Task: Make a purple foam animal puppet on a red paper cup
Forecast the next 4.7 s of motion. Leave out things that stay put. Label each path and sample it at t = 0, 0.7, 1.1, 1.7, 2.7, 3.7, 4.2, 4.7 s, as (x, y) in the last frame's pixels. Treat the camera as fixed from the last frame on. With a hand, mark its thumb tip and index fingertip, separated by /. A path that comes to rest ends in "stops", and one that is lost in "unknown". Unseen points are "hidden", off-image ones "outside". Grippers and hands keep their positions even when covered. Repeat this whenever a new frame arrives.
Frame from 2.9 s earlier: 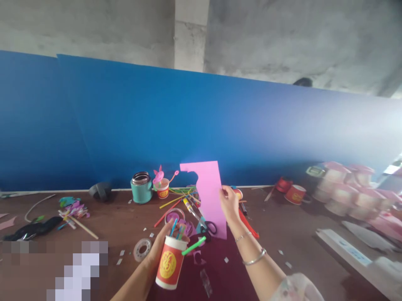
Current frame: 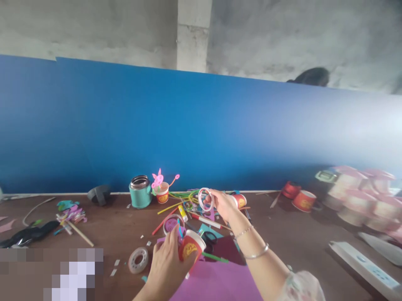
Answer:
white tape roll: hidden (200, 199) (204, 207) (199, 198) (201, 198) stops
left hand: (190, 249)/(182, 226) (194, 199)/(195, 205) (192, 206)/(198, 192) (189, 203)/(196, 191) (194, 203)/(200, 196) (196, 202)/(199, 196) stops

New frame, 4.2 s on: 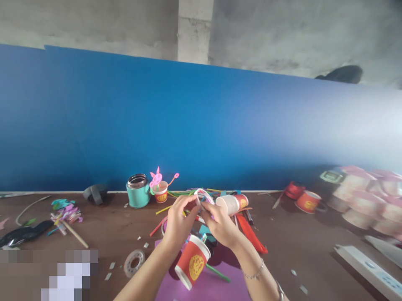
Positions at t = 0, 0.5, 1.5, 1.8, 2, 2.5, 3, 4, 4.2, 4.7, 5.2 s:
red paper cup with straws: (192, 262) (192, 262) (192, 262) (192, 262) (192, 262) (192, 262) (192, 262) (186, 262) (193, 253) (198, 247) (201, 250)
white tape roll: (203, 199) (204, 200) (204, 203) (204, 203) (204, 204) (205, 217) (207, 223) stops
left hand: (198, 205)/(199, 200) (198, 207)/(199, 199) (197, 204)/(198, 207) (197, 204)/(198, 208) (198, 205)/(200, 210) (191, 198)/(193, 202) (198, 207)/(200, 213) unknown
right hand: (200, 210)/(195, 215) (201, 209)/(198, 216) (204, 207)/(206, 220) (204, 210)/(212, 222) (203, 210)/(213, 222) (204, 221)/(210, 228) (202, 209)/(203, 212) (203, 229)/(201, 216) (200, 217)/(202, 205) (201, 216)/(202, 219) (201, 214)/(202, 217)

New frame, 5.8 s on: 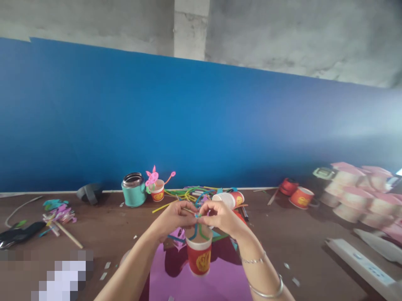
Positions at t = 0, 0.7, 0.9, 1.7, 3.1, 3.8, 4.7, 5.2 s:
red paper cup with straws: (200, 253) (197, 255) (197, 253) (201, 262) (188, 234) (185, 236) (145, 272) (163, 272)
round purple foam animal face: hidden hidden hidden hidden hidden hidden (163, 224) (179, 209)
left hand: (200, 221)/(198, 212) (201, 224)/(195, 223) (202, 219)/(196, 222) (201, 222)/(197, 224) (191, 212)/(192, 220) (189, 208)/(191, 206) (154, 230)/(156, 232) unknown
right hand: (198, 221)/(200, 218) (198, 217)/(200, 219) (198, 219)/(200, 217) (203, 223)/(205, 219) (199, 210)/(199, 220) (207, 204)/(207, 211) (171, 226)/(169, 222) (182, 204)/(176, 200)

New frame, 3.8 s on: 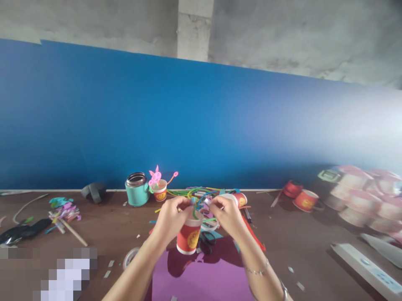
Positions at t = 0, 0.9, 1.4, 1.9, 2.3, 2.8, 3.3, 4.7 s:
red paper cup with straws: (188, 236) (151, 270) (168, 271) (183, 272) (184, 273) (184, 273) (181, 274) (183, 276)
round purple foam animal face: hidden (169, 223) (186, 208) (188, 221) (187, 221) (187, 222) (185, 222) (182, 224)
left hand: (193, 208)/(194, 207) (158, 229)/(160, 232) unknown
right hand: (211, 205)/(210, 212) (174, 226)/(172, 222) (185, 204)/(179, 200) (184, 219)/(181, 213) (183, 219)/(180, 214) (183, 220)/(180, 215) (182, 221)/(178, 215) (185, 216)/(190, 226)

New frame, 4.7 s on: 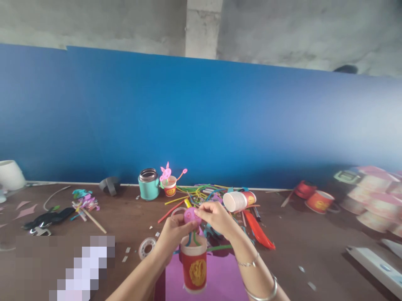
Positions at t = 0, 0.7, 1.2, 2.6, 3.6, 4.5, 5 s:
red paper cup with straws: (195, 265) (192, 258) (164, 251) (166, 223) (159, 224) (166, 230) (181, 246)
round purple foam animal face: (192, 217) (189, 218) (172, 209) (161, 193) (159, 190) (166, 193) (182, 207)
small purple foam cutout: hidden hidden hidden hidden hidden (203, 238) (207, 214)
left hand: (200, 223)/(200, 223) (199, 219)/(198, 220) (178, 215)/(179, 209) (167, 197)/(166, 194) (163, 195)/(162, 191) (170, 199)/(170, 195) (186, 212)/(187, 209)

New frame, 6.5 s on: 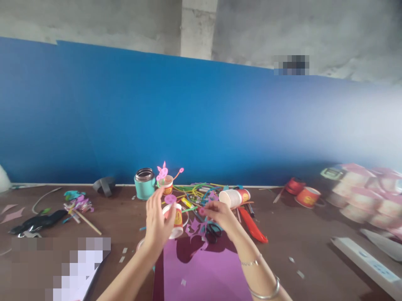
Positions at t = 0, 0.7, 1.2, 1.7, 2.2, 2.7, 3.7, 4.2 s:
red paper cup with straws: (175, 222) (177, 210) stops
white tape roll: hidden (212, 209) (199, 205) (195, 207) (193, 209) (192, 209) (211, 210) (226, 218)
small purple foam cutout: (202, 211) (192, 220) hidden hidden hidden hidden hidden hidden
left hand: (175, 205)/(168, 192) (194, 219)/(193, 223) (194, 226)/(197, 207) (192, 217)/(193, 218) (189, 216)/(189, 221) (188, 216)/(188, 221) (189, 210)/(188, 214) (186, 209)/(183, 200)
right hand: (202, 211)/(204, 211) (215, 219)/(213, 221) (200, 212)/(200, 215) (198, 217)/(194, 218) (197, 217)/(192, 220) (192, 217)/(190, 221) (207, 208)/(205, 209) (200, 207)/(200, 209)

